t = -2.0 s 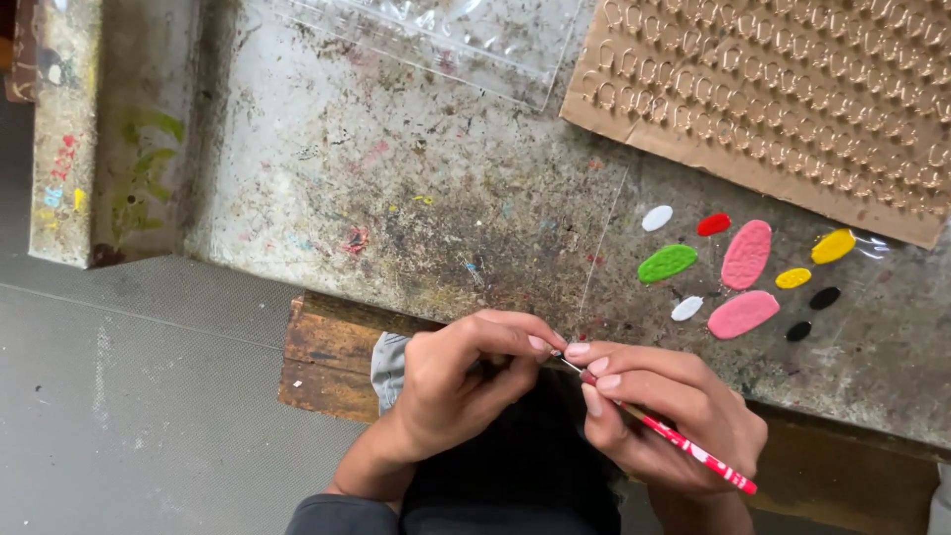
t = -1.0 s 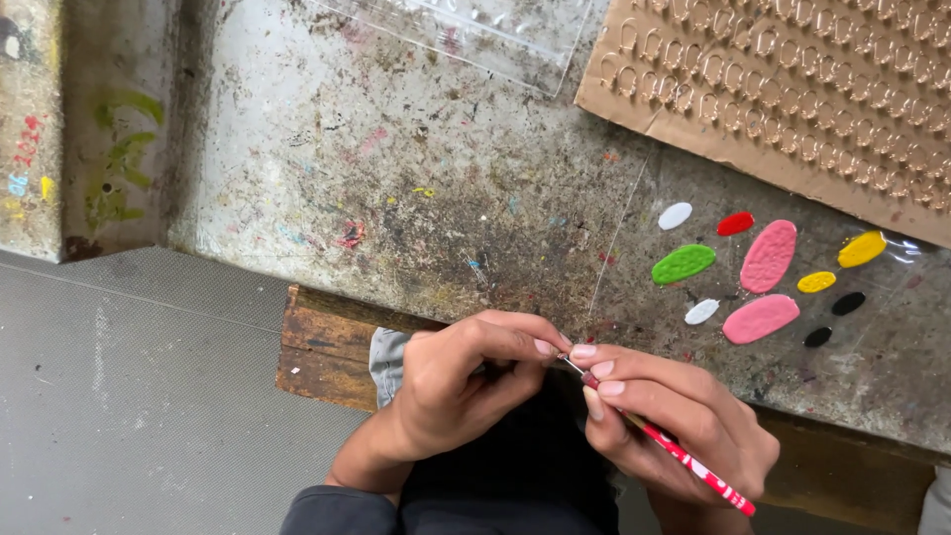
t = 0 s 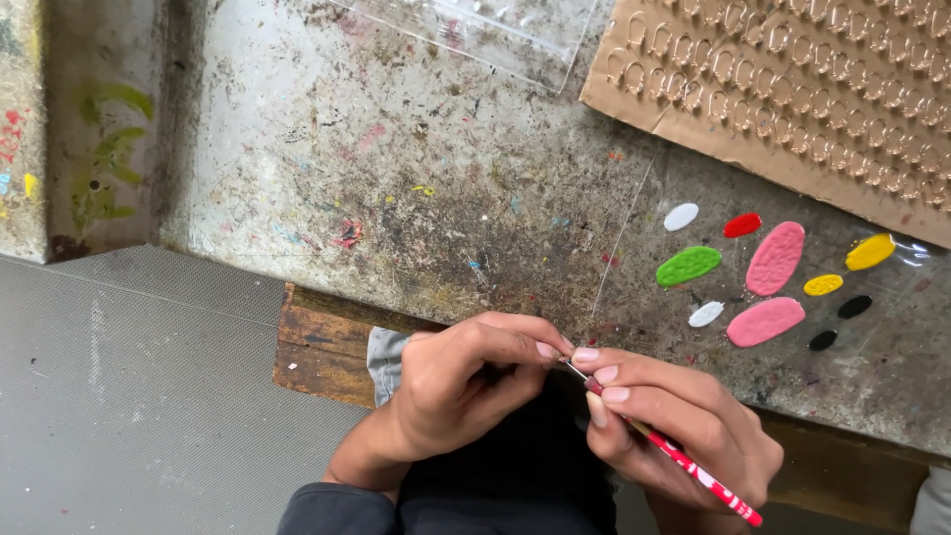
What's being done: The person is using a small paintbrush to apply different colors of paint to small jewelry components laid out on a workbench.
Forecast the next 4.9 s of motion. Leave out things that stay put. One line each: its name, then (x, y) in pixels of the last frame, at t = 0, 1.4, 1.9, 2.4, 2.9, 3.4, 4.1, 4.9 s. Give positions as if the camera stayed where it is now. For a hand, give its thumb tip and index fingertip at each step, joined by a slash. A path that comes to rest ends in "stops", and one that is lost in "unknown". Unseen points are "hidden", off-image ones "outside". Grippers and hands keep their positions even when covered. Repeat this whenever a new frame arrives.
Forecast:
red and white fine paintbrush: (667, 447) (739, 447) outside outside outside (889, 438) (872, 442) (870, 449)
tiny metal jewelry component: (563, 360) (556, 380) (553, 387) (544, 391) (668, 450) hidden hidden hidden
left hand: (546, 362)/(540, 355) (539, 372)/(550, 364) (534, 371)/(542, 379) (540, 380)/(527, 379) (653, 433)/(659, 439) outside outside outside
right hand: (594, 396)/(611, 398) (672, 446)/(705, 450) outside outside outside outside outside outside

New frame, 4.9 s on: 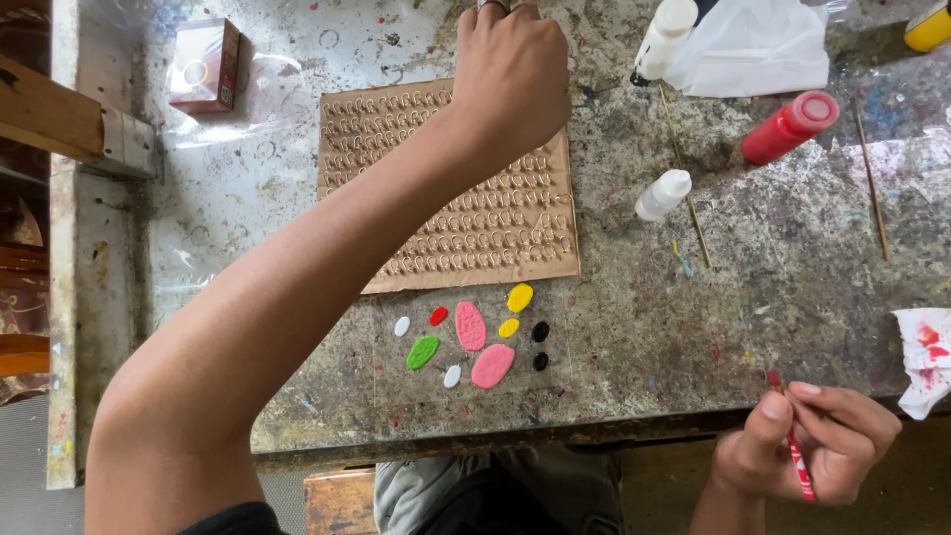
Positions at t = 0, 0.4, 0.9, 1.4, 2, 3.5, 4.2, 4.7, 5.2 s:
red and white fine paintbrush: (791, 437) (789, 435) (807, 441) (800, 290) (796, 286) (796, 286) (796, 286) (789, 285) (710, 348)
left hand: (523, 89)/(535, 91) (523, 83)/(537, 81) (480, 205)/(421, 220) (301, 482)/(309, 477) (374, 488)/(363, 461) (374, 497)/(366, 481) (379, 467)/(370, 451) (379, 476)/(369, 458) (380, 481)/(366, 463)
right hand: (784, 399)/(790, 416) (783, 398)/(789, 415) (800, 415)/(817, 414) (747, 330)/(782, 290) (745, 355)/(778, 293) (666, 496)/(663, 467) (703, 491)/(693, 453) (687, 418)/(680, 393) (698, 431)/(691, 414)

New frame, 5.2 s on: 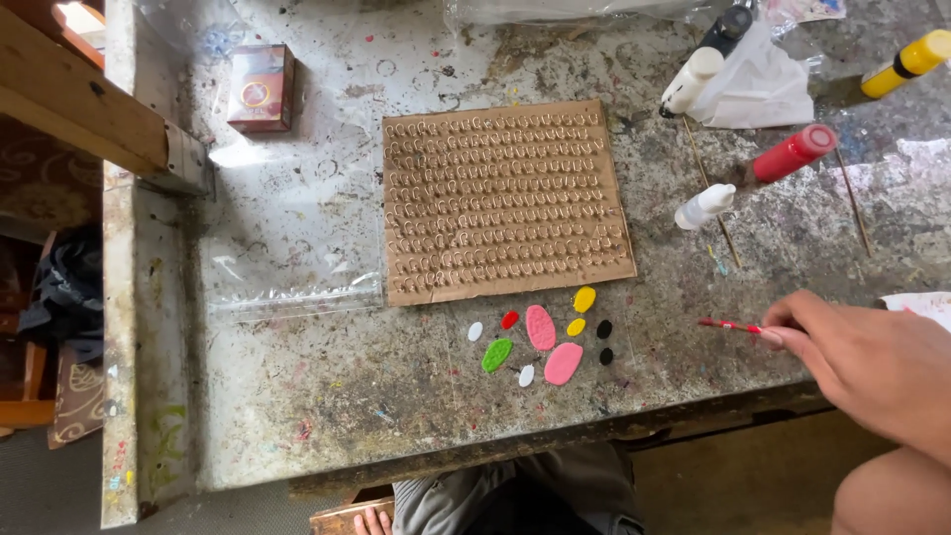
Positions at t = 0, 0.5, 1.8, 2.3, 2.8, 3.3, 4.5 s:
red and white fine paintbrush: (740, 327) (626, 324) (613, 332) (617, 323) (618, 323) (618, 326) (882, 280)
left hand: (391, 504)/(378, 486) (399, 524)/(383, 499) outside/(382, 501) outside/(383, 502) outside/(384, 504) outside/(383, 504) (390, 519)/(381, 503)
right hand: (751, 393)/(740, 381) (634, 330)/(630, 332) (612, 343)/(596, 339) (618, 328)/(598, 333) (620, 330)/(598, 331) (618, 333)/(596, 332) (877, 295)/(871, 265)

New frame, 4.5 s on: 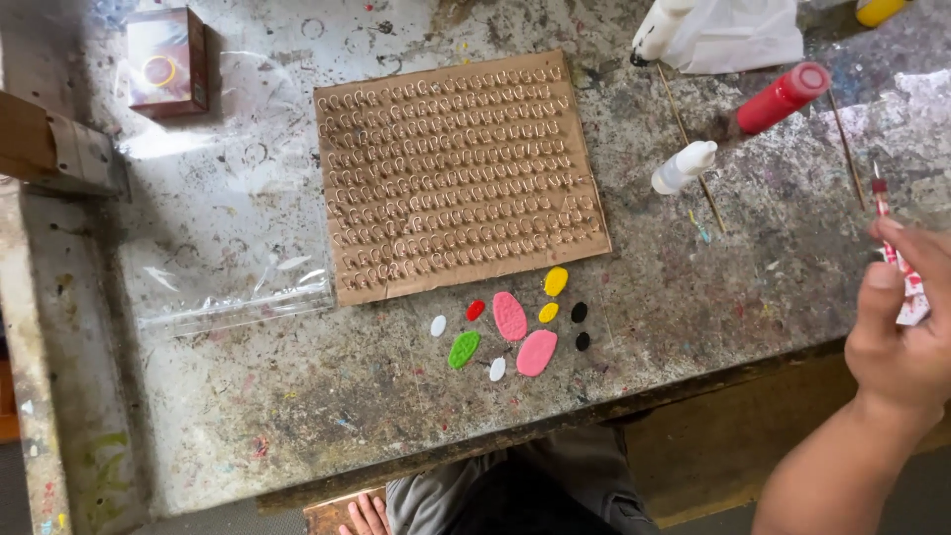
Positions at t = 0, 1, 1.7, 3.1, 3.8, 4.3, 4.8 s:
red and white fine paintbrush: (892, 245) (846, 240) (879, 228) (858, 241) (858, 241) (858, 241) hidden
right hand: (888, 265)/(879, 229) (882, 266)/(843, 253) (880, 273)/(867, 233) (897, 287)/(887, 255) (878, 293)/(885, 275) (651, 158)/(633, 144) (627, 152)/(617, 153)

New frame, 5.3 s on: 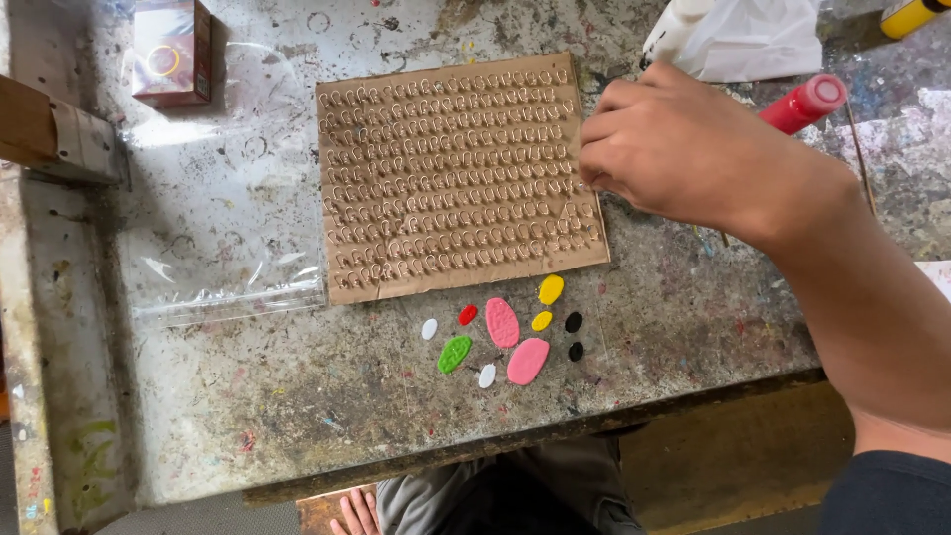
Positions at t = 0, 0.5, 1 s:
left hand: (374, 505)/(368, 491) (383, 512)/(367, 491) (390, 516)/(366, 491)
right hand: (602, 196)/(597, 192) (605, 180)/(601, 184) (572, 129)/(592, 119)

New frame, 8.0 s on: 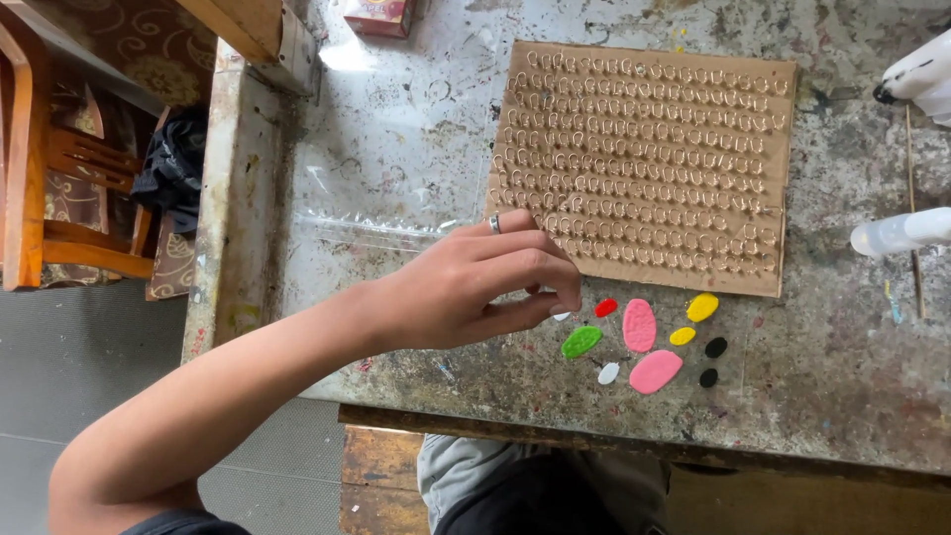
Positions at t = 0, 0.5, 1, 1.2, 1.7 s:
left hand: (563, 302)/(574, 298) (557, 308)/(575, 299) (510, 110)/(526, 115) (512, 47)/(518, 56) (507, 36)/(518, 45)

